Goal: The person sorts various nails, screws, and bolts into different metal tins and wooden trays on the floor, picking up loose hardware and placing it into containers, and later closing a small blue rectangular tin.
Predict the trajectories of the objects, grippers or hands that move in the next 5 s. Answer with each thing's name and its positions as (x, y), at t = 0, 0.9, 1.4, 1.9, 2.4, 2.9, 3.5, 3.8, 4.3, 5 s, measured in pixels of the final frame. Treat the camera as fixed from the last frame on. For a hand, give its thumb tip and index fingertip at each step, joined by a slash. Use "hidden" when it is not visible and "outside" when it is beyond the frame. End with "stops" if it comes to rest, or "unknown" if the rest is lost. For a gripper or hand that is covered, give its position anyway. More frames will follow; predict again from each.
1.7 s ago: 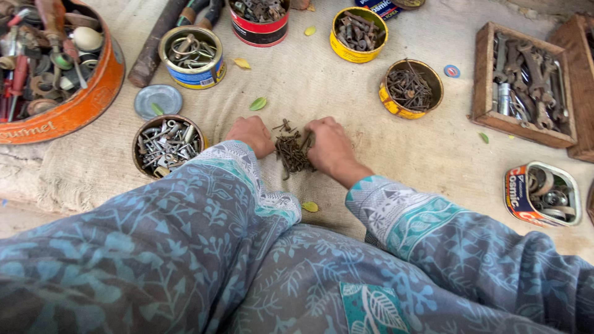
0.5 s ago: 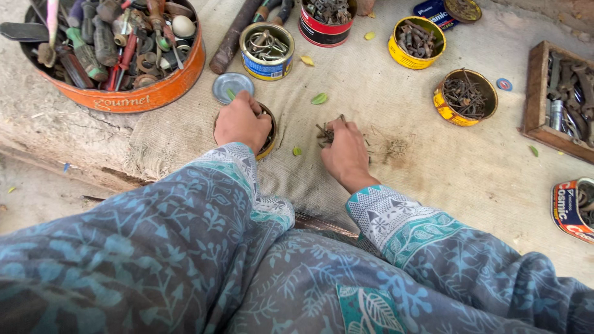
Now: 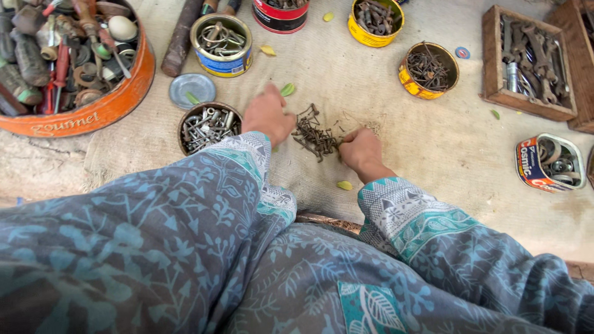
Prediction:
bunch of rusty nails: (316, 135) (316, 132) (287, 117) (275, 116) (285, 123) (311, 111) (403, 92) (417, 81) (420, 81) hidden
left hand: (289, 116)/(277, 103) (306, 116)/(308, 127) (277, 98)/(286, 101) (273, 99)/(274, 105) (282, 106)/(289, 110) (293, 93)/(300, 94) (415, 66)/(398, 70) (409, 85)/(413, 68) (408, 84)/(415, 68) (351, 76)/(348, 66)
right hand: (346, 150)/(343, 146) (319, 143)/(326, 130) (309, 99)/(302, 88) (297, 150)/(298, 118) (322, 126)/(329, 117) (335, 103)/(333, 102) (419, 74)/(417, 72) (418, 95)/(423, 76) (428, 86)/(431, 73) (382, 91)/(379, 87)

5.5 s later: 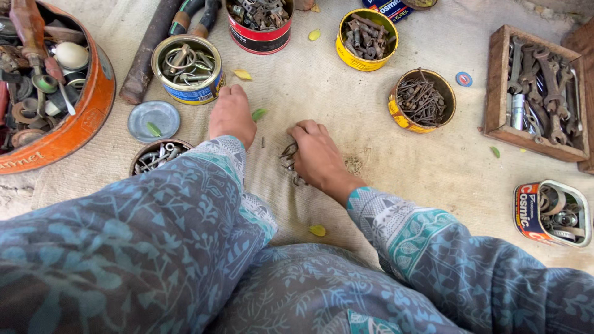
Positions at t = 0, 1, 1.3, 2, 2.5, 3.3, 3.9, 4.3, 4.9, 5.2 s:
small bunch of rusty nails: (291, 161) (288, 161) (307, 168) (293, 172) (303, 169) (350, 121) (392, 96) hidden hidden hidden
left hand: (246, 118)/(239, 95) (245, 114)/(236, 109) (277, 135)/(274, 138) (277, 177)/(285, 154) (297, 174)/(293, 162) (348, 111)/(349, 111) (376, 101)/(373, 79) (375, 99)/(371, 87) (386, 108)/(386, 95) (389, 116)/(393, 101)
right hand: (304, 152)/(291, 131) (324, 161)/(324, 151) (328, 166)/(331, 163) (291, 197)/(298, 167) (306, 178)/(308, 171) (355, 120)/(353, 118) (396, 119)/(405, 114) (412, 112)/(410, 104) (417, 107)/(418, 99) (412, 106)/(416, 105)

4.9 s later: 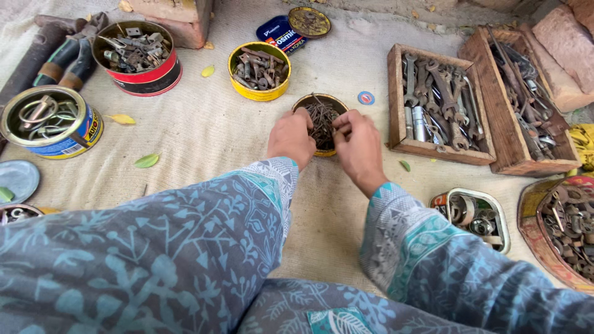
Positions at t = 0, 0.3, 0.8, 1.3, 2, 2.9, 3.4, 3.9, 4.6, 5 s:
left hand: (307, 140)/(305, 126) (310, 148)/(311, 132) (282, 147)/(280, 155) (52, 209)/(51, 212) (196, 253)/(191, 236) (208, 251)/(204, 237) (181, 187)/(182, 193) (153, 167)/(164, 177) (169, 190)/(158, 181) (164, 165)/(164, 171)
right hand: (340, 134)/(339, 125) (330, 136)/(335, 133) (311, 153)/(313, 156) (213, 205)/(216, 204) (219, 237)/(230, 228) (224, 207)/(219, 201) (229, 204)/(229, 205) (217, 198)/(220, 202) (209, 213)/(214, 213) (227, 196)/(218, 197)

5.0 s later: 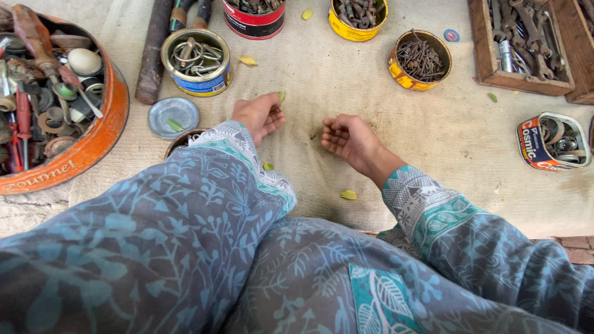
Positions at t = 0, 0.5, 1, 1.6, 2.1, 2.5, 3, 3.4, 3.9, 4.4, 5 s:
small round blue cap: (451, 35) (451, 35) (451, 35) (444, 42) (440, 46) (445, 51) (306, 75) (129, 48) (102, 83) hidden hidden
narrow wooden tool tray: (575, 46) (575, 46) (575, 46) (575, 46) (575, 46) (575, 46) (575, 46) (575, 46) (575, 46) (575, 46) (591, 39)
left hand: (280, 101)/(277, 107) (287, 110)/(286, 112) (372, 54)/(369, 58) (405, 74)/(405, 55) (409, 76)/(407, 54) (411, 61)/(400, 54) (295, 80)/(289, 83) (139, 56)/(129, 53) (261, 55)/(248, 50) (431, 89)/(417, 81) (569, 101)/(539, 94)
right hand: (334, 124)/(325, 126) (312, 134)/(318, 141) (393, 73)/(387, 80) (437, 51)/(434, 48) (425, 59)/(431, 56) (433, 55)/(431, 57) (312, 71)/(308, 70) (241, 83)/(235, 83) (296, 90)/(294, 93) (472, 108)/(463, 110) (584, 93)/(574, 92)

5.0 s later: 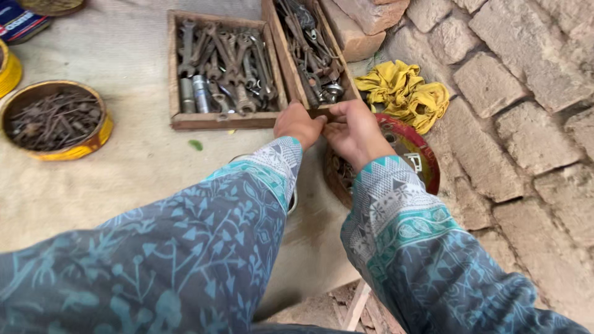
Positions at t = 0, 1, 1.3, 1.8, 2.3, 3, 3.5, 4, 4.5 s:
narrow wooden tool tray: (311, 48) (323, 27) (315, 26) (319, 23) (322, 10) stops
left hand: (326, 118)/(303, 112) (326, 70)/(307, 64) (322, 56)/(288, 50) (322, 59)/(290, 47) (325, 99)/(305, 97) outside outside outside (93, 115)/(111, 119)
right hand: (335, 107)/(329, 107) (350, 62)/(333, 80) (341, 53)/(325, 68) (340, 56)/(329, 84) (366, 120)/(383, 111) outside/(5, 159) outside outside (157, 148)/(153, 154)

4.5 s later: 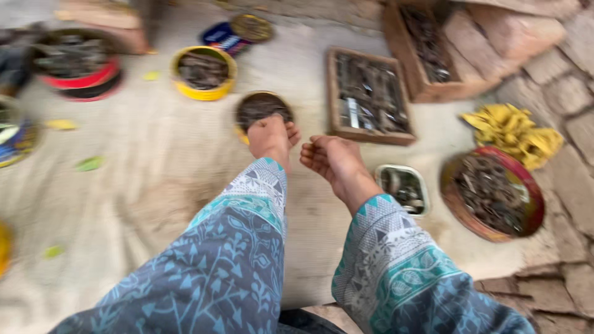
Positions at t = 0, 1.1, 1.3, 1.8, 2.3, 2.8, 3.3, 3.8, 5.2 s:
wooden tray of wrenches: (369, 96) (366, 67) (369, 61) (369, 76) stops
round red tin of washers: (492, 193) (492, 193) (492, 193) (492, 193) (492, 193) (467, 186) (445, 156) (429, 146) (419, 137)
crumpled yellow cloth: (513, 133) (513, 133) (513, 133) (513, 133) (513, 133) (513, 133) (513, 133) (513, 133) (513, 189)
left hand: (273, 113)/(280, 118) (335, 104)/(341, 118) (336, 93)/(341, 104) (366, 100)/(367, 112) (405, 156)/(404, 165) (446, 196)/(417, 190) (431, 173)/(404, 163) (413, 163)/(380, 151) (396, 155)/(371, 147)
right hand: (317, 137)/(310, 142) (383, 106)/(371, 114) (385, 98)/(371, 106) (387, 116)/(378, 123) (419, 170)/(412, 176) (462, 216)/(438, 222) (461, 187)/(441, 195) (459, 171)/(453, 185) (481, 175)/(461, 194)

